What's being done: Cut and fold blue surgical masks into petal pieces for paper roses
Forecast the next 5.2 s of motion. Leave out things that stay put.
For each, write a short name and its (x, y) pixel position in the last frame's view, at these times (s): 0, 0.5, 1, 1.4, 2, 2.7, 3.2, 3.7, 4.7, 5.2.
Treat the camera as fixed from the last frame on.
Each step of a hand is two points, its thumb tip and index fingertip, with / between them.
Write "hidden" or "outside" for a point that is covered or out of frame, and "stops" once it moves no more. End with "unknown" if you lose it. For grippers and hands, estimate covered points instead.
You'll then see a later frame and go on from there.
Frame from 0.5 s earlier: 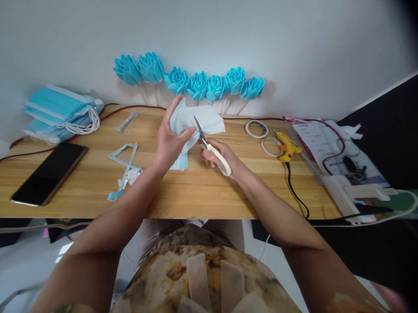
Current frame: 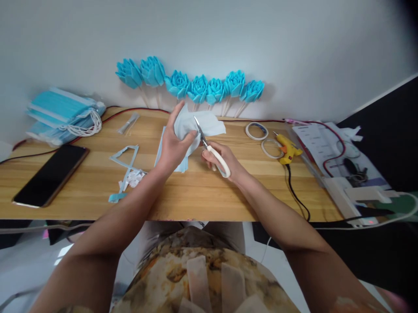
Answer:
left hand: (197, 132)/(185, 103) (198, 132)/(183, 105) (197, 131)/(183, 105) (195, 125)/(180, 101) (196, 126)/(180, 100) (199, 131)/(185, 105) (199, 131)/(186, 109) (200, 130)/(192, 116) (200, 127)/(193, 125) (197, 125)/(193, 125)
right hand: (198, 151)/(198, 151) (199, 152)/(197, 149) (198, 154)/(195, 147) (195, 156)/(193, 149) (200, 153)/(198, 152) (199, 153)/(202, 153) (199, 152)/(205, 155) (197, 154)/(205, 156) (201, 151)/(203, 154) (199, 154)/(206, 156)

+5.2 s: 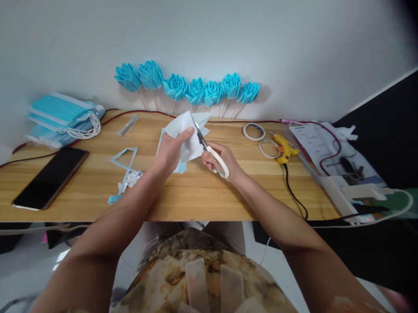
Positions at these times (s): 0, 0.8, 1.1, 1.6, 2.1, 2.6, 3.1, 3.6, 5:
white-handled scissors: (208, 149) (208, 155) (209, 153) (209, 151) (213, 151) (210, 151) (213, 150) (213, 144) (226, 133)
white-faced mask piece: (184, 136) (182, 137) (182, 136) (186, 137) (190, 141) (187, 136) (189, 142) (188, 144) (187, 146)
blue and white mask piece: (202, 121) (196, 128) (194, 120) (194, 115) (197, 121) (198, 120) hidden hidden hidden
left hand: (195, 126)/(191, 126) (190, 124)/(188, 116) (189, 124)/(187, 125) (197, 129)/(190, 133) (200, 134)/(192, 138) (200, 132)/(191, 136) (200, 132)/(192, 135) (197, 136)/(192, 139) (193, 134)/(190, 132)
right hand: (197, 154)/(204, 157) (211, 152)/(204, 160) (218, 148)/(202, 162) (218, 146)/(202, 158) (215, 145)/(205, 157) (216, 146)/(200, 152) (212, 145)/(203, 151) (217, 141)/(200, 146) (227, 126)/(208, 138)

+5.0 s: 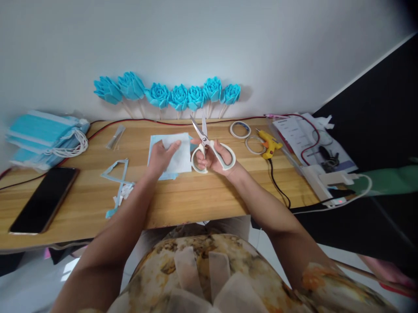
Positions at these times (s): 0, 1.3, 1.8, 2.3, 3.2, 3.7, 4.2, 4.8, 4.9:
white-handled scissors: (207, 146) (228, 142) (224, 150) (235, 152) stops
white-faced mask piece: (176, 153) (184, 168) (184, 168) (190, 152) (178, 147) (178, 148) (183, 149) (185, 145) (187, 144)
left hand: (181, 142)/(178, 140) (155, 126)/(162, 141) (158, 125)/(167, 141) (191, 151)/(188, 146) (171, 134)/(170, 140) (170, 135)/(169, 140) (170, 132)/(171, 142) stops
right hand: (210, 134)/(194, 146) (225, 142)/(229, 136) (211, 148)/(215, 148) (191, 145)/(197, 149) (225, 116)/(206, 118) (218, 121)/(208, 116) (195, 141)/(199, 151) (203, 133)/(209, 145) (206, 131)/(213, 143)

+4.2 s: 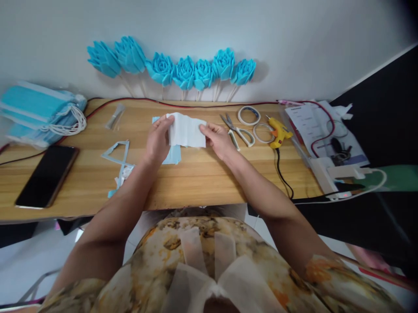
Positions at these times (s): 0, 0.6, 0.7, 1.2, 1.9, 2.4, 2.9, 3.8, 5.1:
white-faced mask piece: (187, 131) (189, 127) (192, 125) (204, 157) stops
blue and white mask piece: (190, 128) (190, 128) (190, 128) (190, 128) (192, 130) (196, 130) (194, 129) (189, 126) (182, 130)
left hand: (173, 112)/(174, 124) (173, 111)/(170, 124) (172, 112)/(172, 124) (185, 138)/(186, 140) (176, 111)/(181, 119) (184, 122)/(179, 128) (181, 118)/(178, 126) (177, 123)/(172, 108) (180, 123)/(178, 116)
right hand: (200, 123)/(203, 135) (209, 115)/(214, 130) (212, 113)/(218, 127) (207, 122)/(206, 123) (203, 121)/(205, 130) (212, 113)/(216, 129) (208, 115)/(212, 128) (199, 124)/(201, 108) (187, 141)/(188, 145)

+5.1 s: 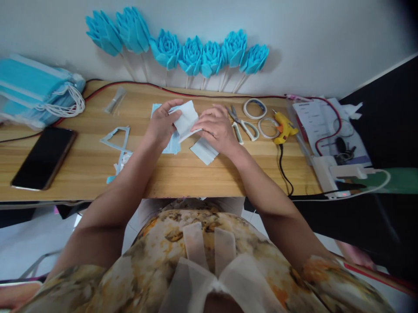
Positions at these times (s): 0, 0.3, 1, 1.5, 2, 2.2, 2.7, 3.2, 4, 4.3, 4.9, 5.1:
blue and white mask piece: (185, 119) (193, 125) (197, 124) (197, 122) (197, 122) (197, 122) (197, 125) (198, 124) (197, 118) stops
left hand: (184, 110)/(182, 103) (191, 115)/(192, 105) (199, 120)/(195, 104) (197, 115)/(193, 99) (196, 116)/(188, 97) (196, 115)/(190, 99) (194, 114)/(190, 100) (197, 120)/(196, 123) (194, 116)/(189, 117) (195, 115)/(191, 117) stops
right hand: (191, 130)/(191, 134) (197, 119)/(203, 129) (201, 116)/(207, 127) (204, 112)/(203, 111) (204, 112)/(205, 119) (204, 113)/(204, 120) (204, 115)/(204, 122) (196, 122)/(198, 109) (205, 123)/(200, 101) (199, 121)/(198, 110) (201, 119)/(206, 123) (200, 118)/(205, 124)

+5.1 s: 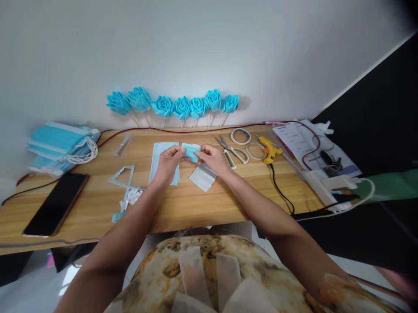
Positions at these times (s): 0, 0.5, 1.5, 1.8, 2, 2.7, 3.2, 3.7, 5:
left hand: (188, 149)/(185, 151) (188, 148)/(185, 151) (192, 151)/(189, 156) (191, 151)/(188, 155) (190, 150)/(188, 155) (190, 150)/(188, 149) (189, 151)/(186, 152) (191, 152)/(187, 152) (194, 156)/(193, 161)
right hand: (193, 152)/(199, 155) (196, 150)/(197, 155) (191, 157)/(197, 157) (193, 153)/(198, 159) (193, 153)/(197, 159) (194, 152)/(199, 159) (193, 153)/(199, 157) (192, 151)/(204, 158) (200, 145)/(200, 148)

